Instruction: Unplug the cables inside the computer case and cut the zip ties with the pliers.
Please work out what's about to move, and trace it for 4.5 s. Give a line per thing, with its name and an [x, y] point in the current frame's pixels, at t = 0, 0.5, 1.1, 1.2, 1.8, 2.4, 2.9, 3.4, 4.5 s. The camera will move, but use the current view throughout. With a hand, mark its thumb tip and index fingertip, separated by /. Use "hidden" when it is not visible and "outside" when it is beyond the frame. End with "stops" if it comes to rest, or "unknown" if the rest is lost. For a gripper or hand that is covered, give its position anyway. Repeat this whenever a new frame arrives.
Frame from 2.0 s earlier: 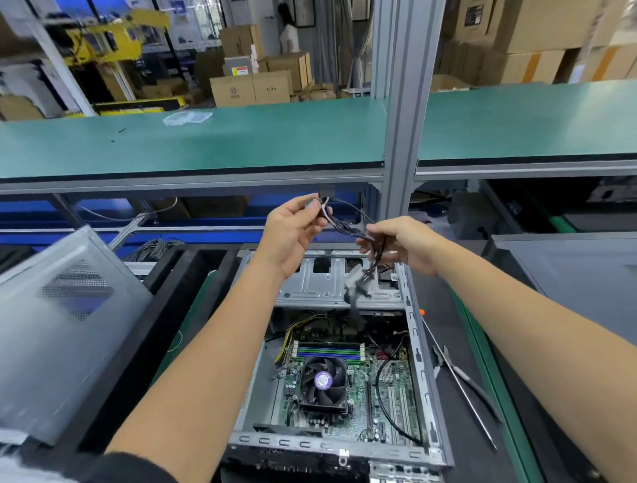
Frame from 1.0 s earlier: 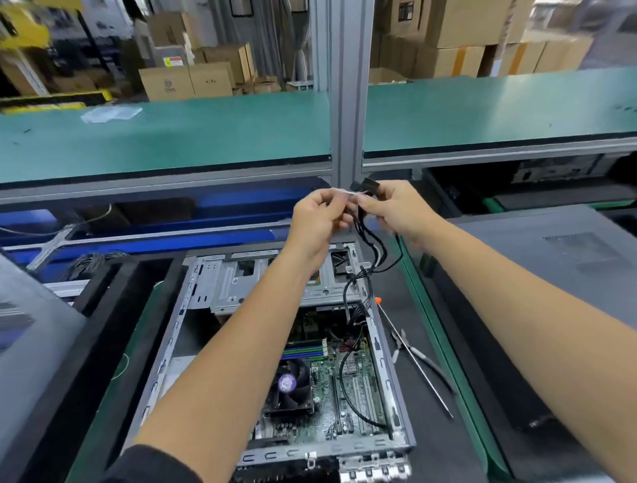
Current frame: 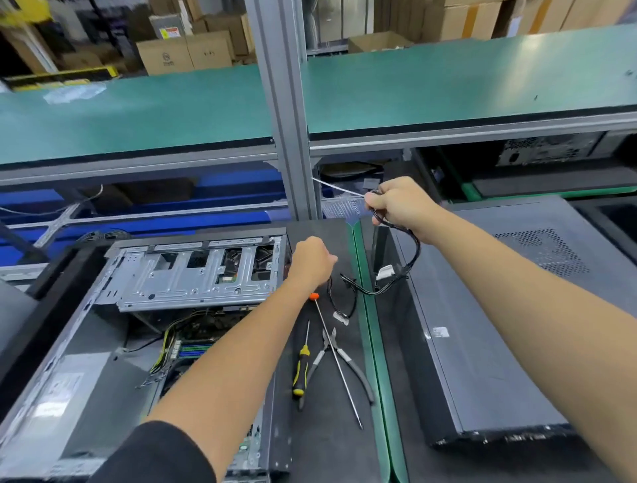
black cable bundle: [383, 274] [384, 261] [326, 251] [316, 245] [289, 269] [289, 276] [289, 267] [230, 259] [143, 293]
gray-handled cutting pliers: [335, 357] [335, 357] [335, 357] [335, 357] [335, 357] [332, 349] [345, 289] [283, 188] [142, 249]
white zip tie: [340, 188] [340, 174] [304, 196] [288, 204] [274, 200] [287, 211] [240, 210] [158, 139] [82, 237]
left hand: [330, 256]/[322, 268] [335, 276]/[335, 269] [318, 205]/[322, 199] [315, 203]/[314, 204] [281, 221]/[275, 228] [291, 227]/[288, 233] [275, 220]/[286, 232] [159, 162]/[172, 178] [123, 237]/[136, 240]
right hand: [369, 197]/[379, 207] [371, 178]/[370, 192] [316, 202]/[306, 200] [319, 213]/[292, 197] [353, 335]/[359, 338] [342, 356]/[344, 353] [346, 281]/[352, 281] [237, 191]/[267, 195] [138, 269]/[127, 260]

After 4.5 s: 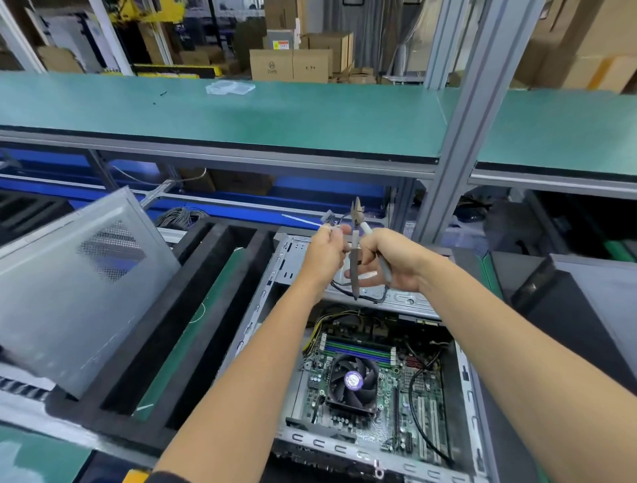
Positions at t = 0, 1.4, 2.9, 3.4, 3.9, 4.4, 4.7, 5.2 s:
black cable bundle: [343, 284] [342, 253] [367, 278] [368, 292] [369, 286] [446, 295] [496, 315] [490, 317]
gray-handled cutting pliers: [362, 244] [365, 267] [381, 271] [384, 274] [399, 262] [474, 249] [515, 304] hidden
white zip tie: [304, 221] [330, 224] [357, 210] [343, 217] [340, 202] [454, 189] [517, 213] [497, 214]
left hand: [336, 229]/[349, 234] [334, 229]/[350, 237] [359, 233]/[373, 233] [357, 239]/[368, 249] [354, 235]/[363, 238] [449, 225]/[456, 233] [510, 246]/[516, 257] [496, 248]/[509, 262]
right hand: [363, 262]/[350, 251] [379, 276]/[351, 279] [367, 249]/[369, 275] [365, 269]/[376, 283] [381, 262]/[393, 275] [463, 254]/[464, 260] [503, 284]/[504, 291] [475, 324]/[474, 341]

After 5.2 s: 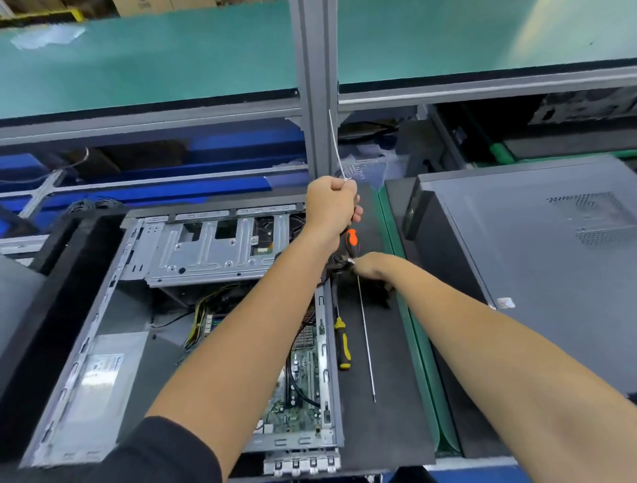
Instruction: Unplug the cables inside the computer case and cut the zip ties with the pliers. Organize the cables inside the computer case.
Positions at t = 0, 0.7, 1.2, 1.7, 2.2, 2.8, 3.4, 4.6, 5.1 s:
black cable bundle: [338, 264] [167, 197] outside outside outside [51, 345] [46, 372] hidden hidden
white zip tie: [335, 146] [100, 105] outside outside outside [48, 276] hidden hidden hidden
left hand: [345, 185]/[357, 198] [163, 137]/[172, 148] outside outside outside [44, 296]/[43, 305] [20, 313]/[24, 326] [212, 309]/[218, 313] [194, 298]/[197, 304]
right hand: [353, 266]/[357, 282] [161, 204]/[186, 241] outside outside outside [66, 296]/[55, 302] [53, 293]/[35, 293] [258, 306]/[259, 310] [263, 299]/[258, 309]

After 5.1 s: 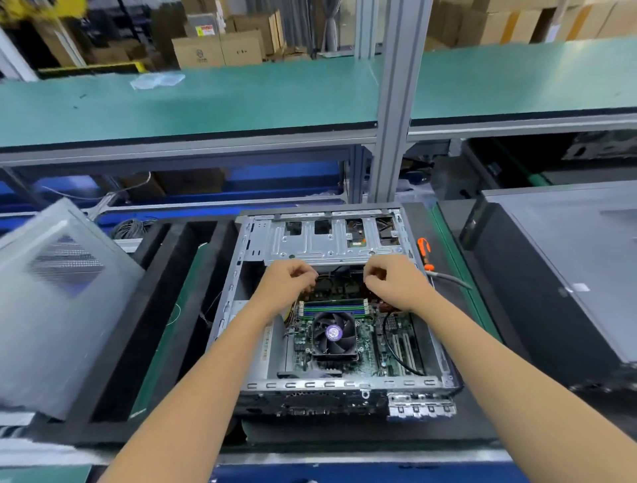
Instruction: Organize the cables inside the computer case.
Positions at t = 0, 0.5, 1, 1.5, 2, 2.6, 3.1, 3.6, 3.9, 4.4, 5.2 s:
left hand: [313, 274]/[317, 278] [342, 306]/[343, 311] [409, 365]/[412, 352] [397, 362]/[410, 365] [427, 376]/[421, 363] [424, 375]/[420, 361] [426, 378]/[423, 364] [424, 376]/[414, 369] [421, 374]/[412, 366] [409, 327]/[400, 334] [400, 305]/[399, 297]
right hand: [371, 277]/[367, 284] [381, 260]/[374, 251] [376, 251]/[376, 251] stops

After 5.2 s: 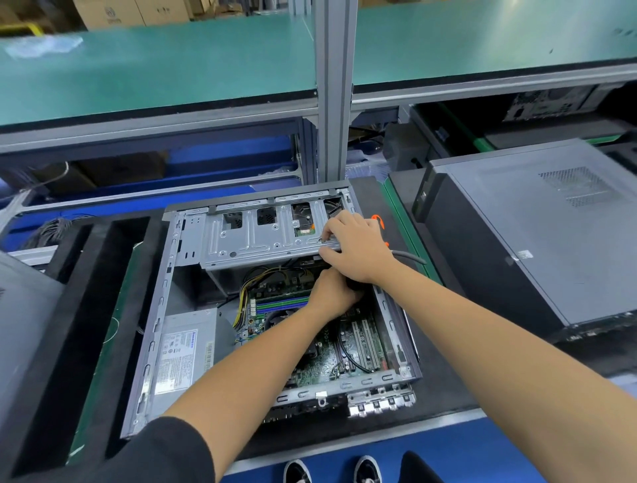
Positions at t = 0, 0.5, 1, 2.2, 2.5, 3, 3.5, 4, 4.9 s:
right hand: [323, 244]/[324, 236] [328, 231]/[328, 240] [329, 224]/[344, 242] [326, 229]/[328, 238] [325, 229]/[330, 239] [325, 229]/[330, 239] [325, 229]/[330, 239] [325, 230]/[329, 239] [329, 215]/[338, 241]

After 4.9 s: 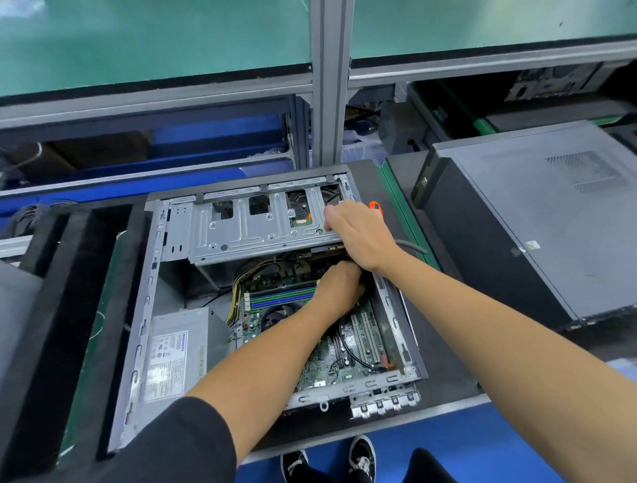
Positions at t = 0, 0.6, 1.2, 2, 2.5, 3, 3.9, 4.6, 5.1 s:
left hand: [354, 283]/[351, 275] [357, 287]/[350, 282] [275, 287]/[269, 284] [264, 272]/[259, 285] [275, 274]/[269, 276] [269, 273]/[274, 258] [277, 271]/[278, 257] stops
right hand: [329, 205]/[337, 232] [324, 207]/[341, 232] [321, 212]/[347, 234] [324, 212]/[349, 233] [323, 216]/[339, 237] stops

